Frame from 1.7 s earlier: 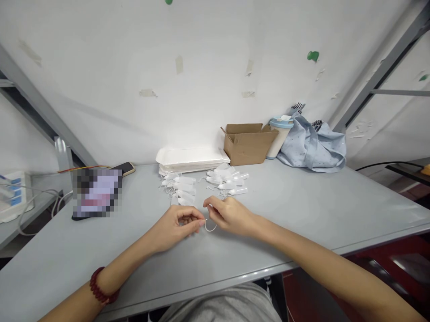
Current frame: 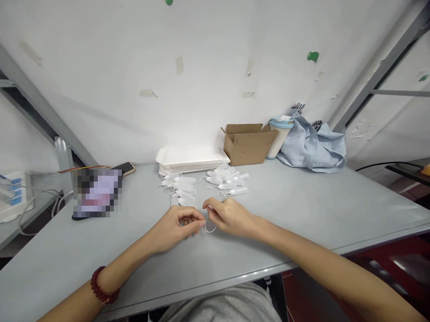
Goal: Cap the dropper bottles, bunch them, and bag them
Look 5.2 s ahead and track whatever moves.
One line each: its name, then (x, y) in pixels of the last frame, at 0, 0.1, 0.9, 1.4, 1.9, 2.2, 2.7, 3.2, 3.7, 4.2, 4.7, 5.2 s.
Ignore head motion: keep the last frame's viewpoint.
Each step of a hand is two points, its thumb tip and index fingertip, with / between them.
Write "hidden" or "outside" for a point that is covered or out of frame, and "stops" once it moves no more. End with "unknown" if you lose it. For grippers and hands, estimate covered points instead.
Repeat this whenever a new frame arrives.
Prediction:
small white dropper bottle: (210, 209) (210, 209) (208, 215) (207, 219) (202, 198) (204, 203) (204, 203) (204, 199) (193, 188) (183, 173) stops
small white dropper bottle: hidden hidden hidden hidden hidden hidden hidden (230, 215) (230, 215) (229, 212) (218, 202) (210, 201)
left hand: (205, 222)/(205, 229) (205, 222)/(205, 228) (205, 224)/(207, 230) (204, 227)/(203, 235) (190, 201)/(189, 206) (196, 209)/(194, 216) (197, 211)/(195, 218) (194, 201)/(195, 210) (184, 192)/(182, 200) (172, 183)/(173, 182) (174, 185)/(176, 184) (190, 198)/(193, 192)
right hand: (209, 212)/(204, 209) (209, 212)/(204, 209) (208, 215)/(203, 211) (208, 219)/(205, 217) (209, 200)/(209, 197) (211, 200)/(207, 199) (211, 201)/(207, 200) (213, 197)/(208, 195) (218, 189)/(217, 191) (220, 203)/(224, 204) (216, 210)/(214, 200) (210, 205)/(207, 201)

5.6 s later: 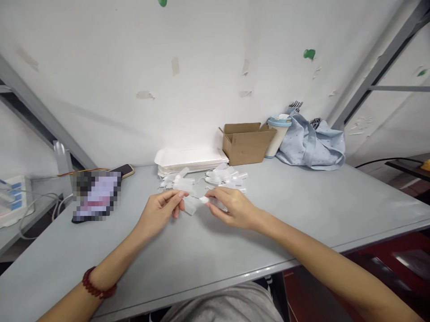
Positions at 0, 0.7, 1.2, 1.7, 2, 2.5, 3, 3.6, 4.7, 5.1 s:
small white dropper bottle: (208, 200) (205, 203) (205, 203) (205, 204) (205, 205) (204, 210) (202, 213) (202, 207) (201, 208) (206, 202)
left hand: (185, 192)/(186, 203) (192, 201)/(192, 212) (192, 201)/(192, 211) (192, 201)/(191, 213) (194, 206)/(194, 216) (198, 210)/(196, 223) (199, 211)/(198, 223) (194, 206)/(195, 212) (193, 207)/(190, 215) (193, 204)/(195, 210)
right hand: (210, 205)/(206, 200) (208, 206)/(203, 204) (207, 207)/(203, 205) (207, 206)/(202, 205) (207, 206)/(202, 208) (206, 211)/(202, 211) (205, 214)/(199, 214) (205, 208)/(200, 207) (204, 208)/(200, 206) (208, 203)/(205, 202)

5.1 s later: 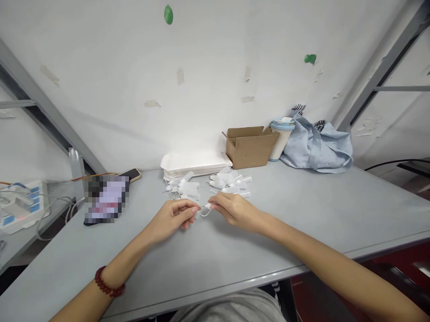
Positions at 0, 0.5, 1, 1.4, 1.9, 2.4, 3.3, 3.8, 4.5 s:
small white dropper bottle: (210, 206) (207, 216) (203, 203) (190, 201) stops
small white dropper bottle: hidden hidden hidden (234, 215) (218, 208) (216, 209) (212, 211) (213, 223) (214, 226)
left hand: (198, 208)/(200, 213) (202, 216)/(200, 228) (192, 203)/(190, 213) (177, 188)/(176, 185) (187, 196)/(186, 189) (200, 208)/(202, 207) (203, 215)/(206, 218) (208, 224)/(209, 236) (209, 229)/(208, 241)
right hand: (213, 206)/(210, 206) (209, 218)/(206, 217) (210, 215)/(207, 201) (227, 211)/(241, 213) (220, 213)/(221, 212) (218, 213)/(220, 215) (215, 212)/(215, 217) (213, 226)/(210, 224) (216, 218)/(208, 223)

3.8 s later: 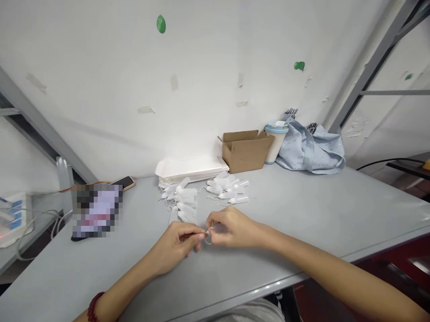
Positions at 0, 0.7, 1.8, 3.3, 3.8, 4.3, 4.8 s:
small white dropper bottle: (211, 232) (211, 234) (210, 225) (185, 205) stops
small white dropper bottle: (228, 195) (228, 195) (228, 195) (228, 195) (225, 198) (209, 209) (208, 211)
left hand: (205, 233)/(206, 246) (207, 238)/(206, 251) (205, 225)/(198, 241) (174, 198)/(174, 207) (168, 195)/(169, 199) (192, 213)/(194, 224) (193, 215)/(195, 225)
right hand: (211, 235)/(208, 233) (213, 225)/(205, 232) (212, 216)/(203, 214) (230, 194)/(225, 193) (230, 201)/(221, 199) (215, 213)/(208, 209) (215, 215)/(206, 211)

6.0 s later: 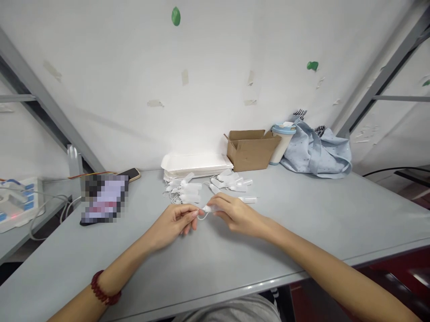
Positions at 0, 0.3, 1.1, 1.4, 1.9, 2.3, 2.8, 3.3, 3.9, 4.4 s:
small white dropper bottle: (210, 208) (210, 209) (210, 209) (210, 208) (209, 214) (209, 218) (210, 212) (209, 213) (208, 217) (209, 211)
left hand: (199, 211)/(205, 217) (199, 211)/(206, 216) (199, 210)/(205, 215) (199, 210)/(204, 216) (202, 219)/(201, 234) (203, 223)/(200, 239) (203, 218)/(205, 218) (202, 216)/(203, 221) (201, 219)/(201, 226) (200, 213)/(200, 220)
right hand: (218, 212)/(207, 209) (218, 212)/(208, 209) (217, 212)/(207, 208) (217, 212)/(207, 208) (218, 216)/(206, 215) (219, 219)/(207, 220) (216, 213)/(209, 213) (214, 216)/(207, 215) (215, 218)/(207, 222) (213, 214)/(207, 212)

